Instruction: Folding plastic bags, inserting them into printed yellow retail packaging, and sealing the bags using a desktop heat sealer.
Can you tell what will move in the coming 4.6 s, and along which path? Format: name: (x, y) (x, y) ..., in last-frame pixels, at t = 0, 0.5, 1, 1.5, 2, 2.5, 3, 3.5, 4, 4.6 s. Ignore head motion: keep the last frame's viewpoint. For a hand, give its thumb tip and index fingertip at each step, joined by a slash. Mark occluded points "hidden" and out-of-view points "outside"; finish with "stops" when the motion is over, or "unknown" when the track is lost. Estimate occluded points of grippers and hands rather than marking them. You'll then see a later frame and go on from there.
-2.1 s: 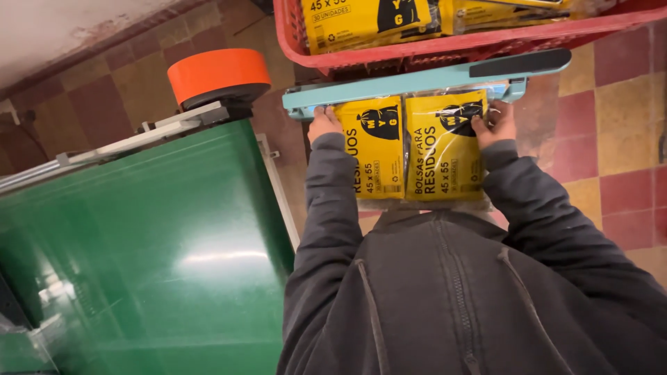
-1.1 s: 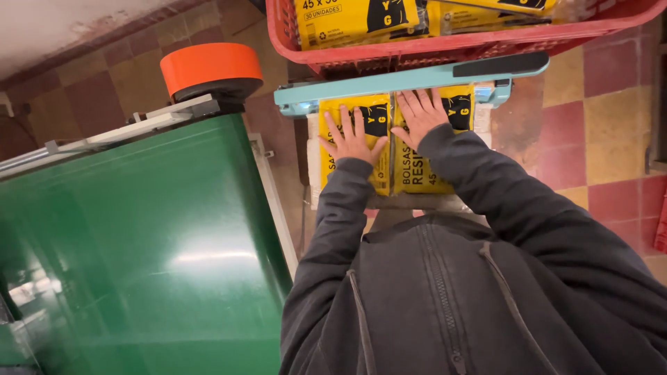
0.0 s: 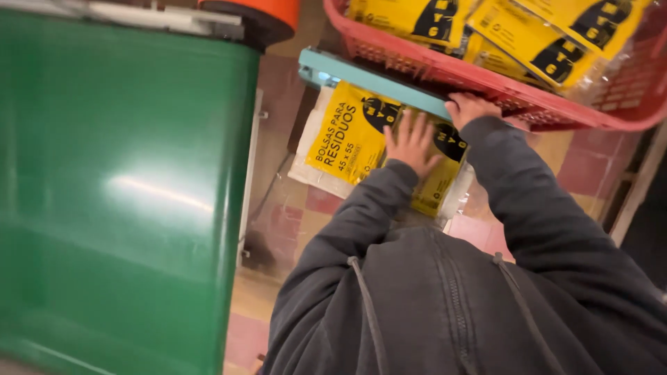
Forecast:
yellow filled pack of trash bags: (354, 133) (350, 125) (352, 122) (354, 124) (357, 126) (357, 128) (362, 134) (348, 165) (344, 176) (323, 166)
yellow filled pack of trash bags: (438, 167) (422, 157) (422, 157) (422, 157) (422, 157) (422, 157) (422, 157) (425, 161) (430, 152) (430, 152)
teal heat sealer with hinged arm: (401, 94) (399, 89) (400, 90) (401, 92) (402, 91) (403, 93) (410, 94) (418, 92) stops
left hand: (439, 158)/(429, 120) (394, 120)/(354, 97) (376, 137)/(335, 116) (373, 150)/(328, 129) (369, 156)/(323, 136) (369, 158)/(323, 138) (347, 140)/(319, 133) (331, 176)/(320, 164) (321, 178)/(310, 166) (368, 167)/(340, 134)
right hand: (447, 102)/(452, 94) (448, 99)/(452, 90) (448, 98)/(454, 91) (446, 99)/(451, 92) (446, 98)/(451, 91) (445, 98)/(450, 92) (456, 102)/(454, 92) (401, 151)/(399, 133) (352, 143)/(357, 141) (362, 125)/(368, 129)

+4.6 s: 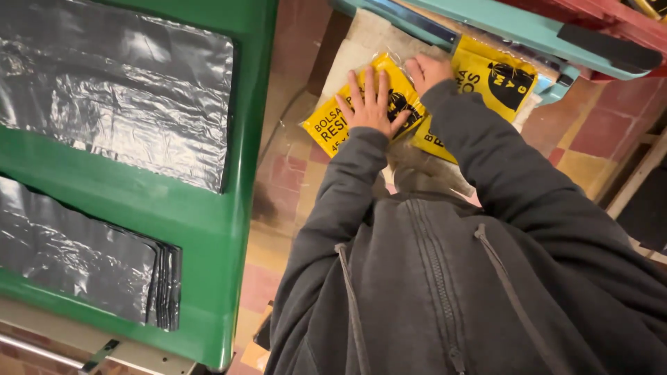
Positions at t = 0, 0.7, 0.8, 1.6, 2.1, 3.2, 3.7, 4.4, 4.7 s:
yellow filled pack of trash bags: (363, 109) (385, 110) (390, 102) (420, 102) (420, 102) (411, 100) (425, 88) (431, 81) (428, 81)
yellow filled pack of trash bags: (482, 99) (473, 106) (471, 104) (503, 117) (527, 126) hidden hidden hidden hidden
teal heat sealer with hinged arm: (502, 21) (502, 21) (502, 21) (502, 21) (502, 21) (502, 21) (502, 21) (464, 17) (449, 21)
left hand: (410, 113)/(382, 70) (382, 54)/(378, 51) (377, 46)/(373, 46) (479, 76)/(484, 76) (418, 83)/(426, 84) (386, 41)/(379, 47) (397, 23)/(391, 25) stops
right hand: (406, 61)/(412, 67) (518, 91)/(543, 84) (522, 79)/(536, 72) (572, 105)/(569, 103) (647, 92)/(637, 94) (478, 53)/(475, 53) (476, 45)/(488, 38) (481, 27)/(488, 5) (469, 30)/(477, 10)

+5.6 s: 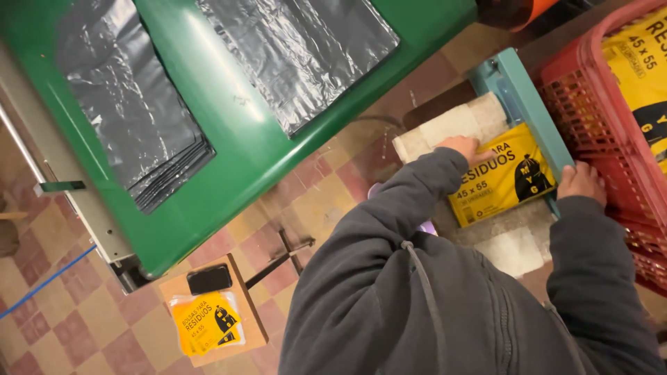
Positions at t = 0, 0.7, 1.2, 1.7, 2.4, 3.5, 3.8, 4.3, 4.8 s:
yellow filled pack of trash bags: (500, 175) (501, 179) (504, 177) (504, 177) (507, 174) (455, 161) (463, 170) hidden hidden
teal heat sealer with hinged arm: (544, 133) (551, 145) (554, 142) (555, 141) (558, 141) (556, 146) (525, 88) stops
stack of black plastic bags: (292, 36) (292, 36) (292, 36) (292, 36) (292, 36) (292, 36) (292, 36) (292, 36) (278, 8)
left hand: (496, 153)/(476, 149) (483, 173)/(472, 156) (481, 167)/(473, 155) (480, 167)/(471, 154) (493, 160)/(481, 150) (430, 161)/(422, 151) (425, 173)/(426, 159) (340, 140)/(324, 105) (311, 142)/(300, 114)
right hand: (565, 164)/(576, 160) (569, 169)/(579, 164) (571, 167)/(580, 163) (573, 167)/(582, 163) (574, 164)/(583, 161) (576, 158)/(588, 154) (534, 187)/(596, 144) (597, 150)/(618, 129) (398, 30)/outside

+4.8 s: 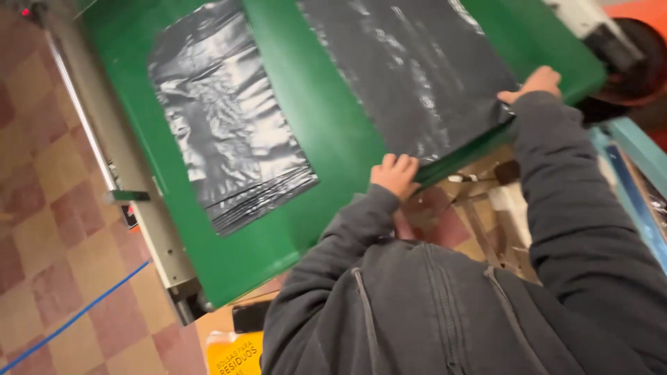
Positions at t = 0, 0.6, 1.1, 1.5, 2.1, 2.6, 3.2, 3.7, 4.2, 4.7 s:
stack of black plastic bags: (412, 63) (389, 60) (385, 62) (382, 69) (411, 91) (397, 95) (393, 132) (403, 125) (398, 123) (398, 123)
stack of black plastic bags: (227, 117) (227, 117) (227, 117) (227, 117) (227, 117) (227, 117) (227, 117) (227, 117) (229, 145) (243, 128)
left hand: (416, 188)/(415, 160) (404, 160)/(399, 153) (344, 93)/(340, 96) (343, 93)/(340, 106) (336, 106)/(334, 110) (392, 124)/(365, 93) (398, 152)/(404, 148) (334, 131)/(321, 127) (260, 204)/(230, 193) (141, 211)/(113, 214)
right hand: (500, 95)/(545, 72) (522, 54)/(523, 30) (410, 18)/outside (397, 5)/outside (488, 78)/(477, 81) (419, 81)/(426, 49) (426, 174)/(402, 167) (432, 137)/(450, 118) (282, 157)/(291, 134) (290, 140)/(301, 134)

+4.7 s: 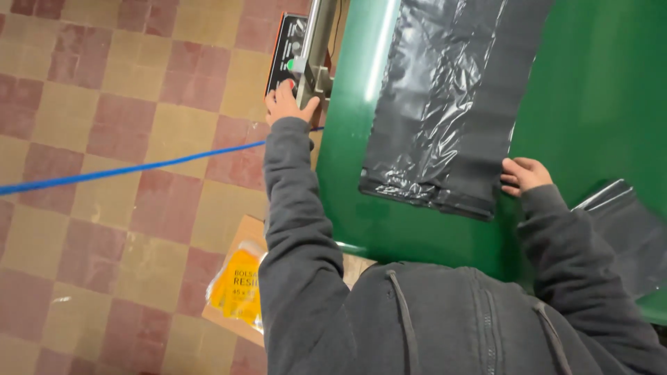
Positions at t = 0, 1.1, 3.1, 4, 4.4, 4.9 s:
stack of black plastic bags: (453, 99) (444, 113) (454, 132) (463, 168) (456, 171) (476, 199)
left hand: (317, 101)/(289, 81) (376, 168)/(369, 171) (400, 133)/(397, 132) (403, 114)/(395, 99) (428, 183)/(419, 146) (451, 254)/(449, 245)
right hand: (507, 159)/(509, 158) (495, 175)/(508, 170) (507, 68)/(530, 50) (510, 206)/(518, 173) (475, 177)/(499, 144) (460, 257)/(452, 235)

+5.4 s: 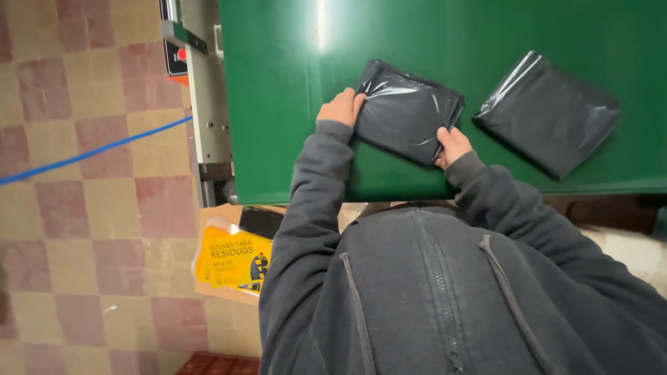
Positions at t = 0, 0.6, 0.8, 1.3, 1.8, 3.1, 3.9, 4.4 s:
stack of black plastic bags: (406, 112) (423, 98) (431, 97) (441, 97) (450, 132) (389, 158) (371, 97) (363, 112)
yellow printed packaging sleeve: (238, 260) (238, 260) (238, 260) (243, 265) (294, 119) (338, 90) (347, 90) (360, 110)
left hand: (364, 95)/(350, 99) (326, 164)/(314, 155) (274, 246)/(271, 243) (260, 267)/(257, 268) (318, 151)/(311, 148) (333, 155)/(318, 150) (304, 211)/(297, 207) (272, 263)/(262, 258)
right hand: (441, 127)/(431, 124) (402, 103)/(396, 88) (404, 107)/(398, 100) (398, 123)/(397, 116) (446, 128)/(442, 120) (400, 114)/(400, 114) unknown

